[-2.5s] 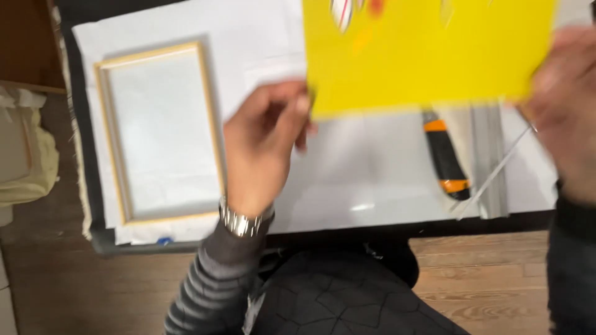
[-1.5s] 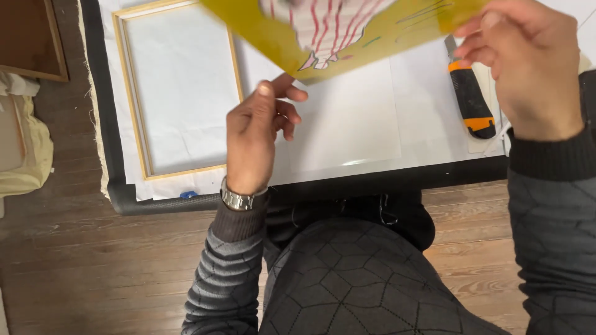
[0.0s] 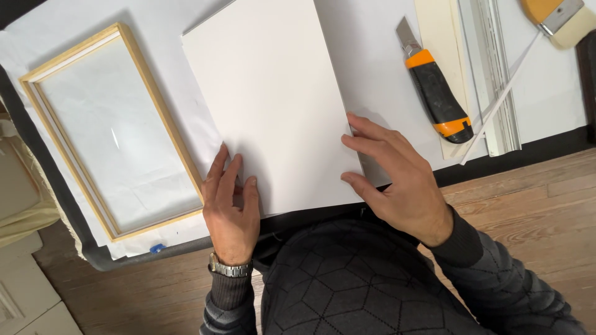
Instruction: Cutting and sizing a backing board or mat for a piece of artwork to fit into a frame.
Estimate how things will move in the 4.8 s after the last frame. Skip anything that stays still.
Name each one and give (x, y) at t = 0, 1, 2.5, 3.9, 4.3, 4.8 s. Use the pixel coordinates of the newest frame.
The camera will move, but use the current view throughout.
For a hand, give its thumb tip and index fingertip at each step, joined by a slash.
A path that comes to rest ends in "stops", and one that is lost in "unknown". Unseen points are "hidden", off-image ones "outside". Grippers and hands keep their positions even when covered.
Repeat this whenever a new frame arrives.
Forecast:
white board with yellow artwork on one side: (275, 107) (270, 106) (280, 117) (159, 110) (223, 119) (307, 87)
orange and black utility knife: (436, 88) (436, 88) (436, 88) (417, 83) (378, 120) (408, 108)
wide cream mat strip: (442, 51) (442, 51) (442, 51) (404, 20) (370, 186) (371, 175)
left hand: (249, 179)/(237, 157) (251, 181)/(237, 160) (241, 184)/(209, 159) (110, 168)/(61, 134) (120, 162)/(70, 90) (170, 82)/(153, 12)
right hand: (345, 178)/(344, 138) (348, 157)/(344, 130) (348, 132)/(345, 107) (403, 103)/(432, 72) (356, 138)/(379, 106) (401, 115)/(417, 90)

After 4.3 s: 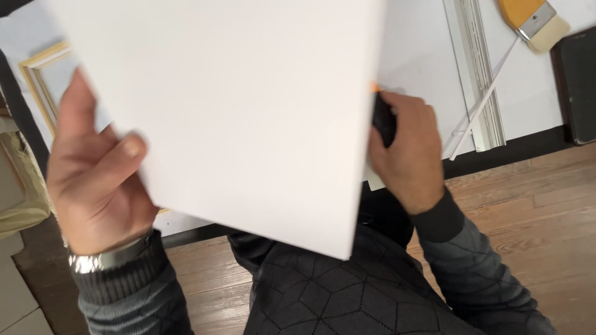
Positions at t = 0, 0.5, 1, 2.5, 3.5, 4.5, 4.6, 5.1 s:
white board with yellow artwork on one side: (237, 102) (316, 77) (280, 108) (285, 90) (293, 87) (286, 88) stops
orange and black utility knife: (383, 114) (412, 102) (441, 92) (441, 92) (441, 92) (467, 67) (445, 68) (392, 46)
wide cream mat strip: (374, 179) (375, 169) (375, 169) (381, 69) (386, 63) (389, 145) stops
left hand: (141, 137)/(99, 68) (187, 68)/(175, 2) (217, 89)/(235, 59) (300, 185)/(252, 122) (296, 181)/(255, 128) (382, 126)/(360, 43) (383, 128)/(361, 42) (383, 129)/(357, 37)
right hand: (361, 131)/(384, 99) (405, 111)/(420, 87) (360, 175)/(400, 127) (375, 145)/(386, 106) (384, 142)/(393, 99) (463, 90)/(484, 61) (453, 85)/(474, 57) (399, 58)/(407, 26)

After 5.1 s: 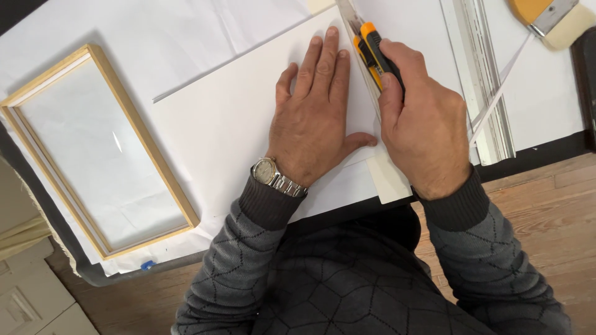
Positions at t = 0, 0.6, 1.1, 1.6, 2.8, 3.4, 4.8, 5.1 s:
orange and black utility knife: (378, 61) (370, 65) (366, 65) (371, 73) (415, 173) (424, 199) (406, 102) (380, 58)
right hand: (385, 76)/(391, 42) (377, 89)/(381, 42) (373, 87)/(375, 43) (376, 98)/(381, 54) (421, 198)/(423, 162) (426, 223)/(430, 187) (407, 125)/(416, 85) (385, 83)/(393, 45)

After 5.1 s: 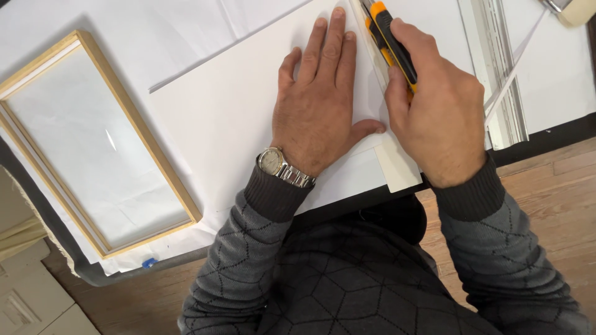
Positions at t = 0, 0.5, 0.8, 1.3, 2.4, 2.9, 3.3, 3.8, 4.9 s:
white board with yellow artwork on one side: (265, 100) (265, 100) (264, 99) (264, 98) (264, 99) (265, 99) (265, 98) (278, 108) (306, 134)
orange and black utility knife: (390, 42) (379, 44) (377, 40) (417, 126) (408, 87) (480, 49) (482, 41) (455, 66) (455, 66)
left hand: (383, 132)/(345, 32) (386, 126)/(346, 32) (386, 129)/(345, 33) (383, 128)/(346, 30) (383, 129)/(344, 31) (383, 130)/(344, 32) (382, 132)/(341, 33) (268, 113)/(215, 32) (249, 130)/(228, 83)
right hand: (396, 69)/(405, 28) (386, 69)/(392, 27) (386, 66)/(391, 25) (422, 151)/(427, 111) (411, 105)/(418, 62) (466, 82)/(508, 36) (445, 71)/(485, 34) (381, 194)/(380, 185) (319, 219)/(315, 227)

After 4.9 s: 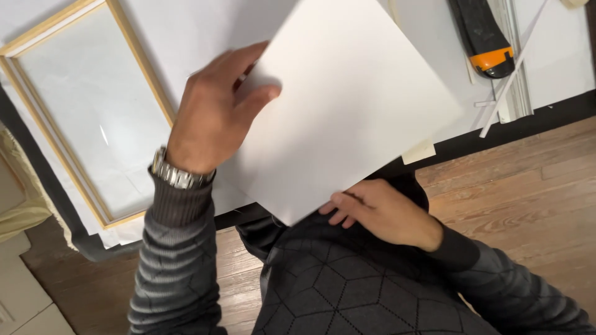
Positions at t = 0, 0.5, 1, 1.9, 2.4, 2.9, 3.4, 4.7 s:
white board with yellow artwork on one side: (331, 107) (339, 127) (378, 119) (290, 16) (299, 68) (306, 54) (310, 59) (313, 56)
left hand: (282, 91)/(266, 46) (314, 103)/(293, 50) (317, 104)/(304, 74) (187, 16)/outside (237, 34)/(209, 14) (231, 32)/(209, 23) (249, 53)/(221, 27) (318, 183)/(267, 108)
right hand: (337, 193)/(330, 204) (349, 204)/(336, 206) (381, 193)/(374, 188) (381, 22)/(378, 16) (386, 76)/(391, 42) (387, 79)/(402, 35) (389, 131)/(400, 80) (405, 134)/(411, 81)

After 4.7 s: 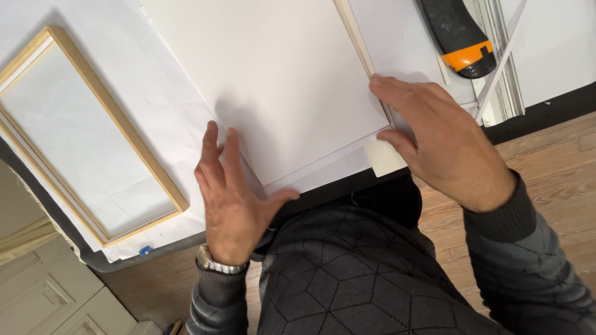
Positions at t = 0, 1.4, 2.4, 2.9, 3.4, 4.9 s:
white board with yellow artwork on one side: (270, 65) (270, 71) (259, 62) (260, 61) (261, 63) (287, 40)
wide cream mat strip: (361, 61) (363, 79) (339, 36) (339, 30) (342, 38) (341, 29)
left hand: (298, 193)/(228, 129) (268, 187)/(263, 182) (259, 192)/(250, 180) (259, 194)/(252, 184) (259, 194)/(254, 184) (329, 95)/(302, 4)
right hand: (378, 139)/(374, 83) (382, 181)/(386, 132) (359, 165)/(358, 130) (362, 156)/(360, 130) (364, 152)/(365, 126) (429, 72)/(448, 25)

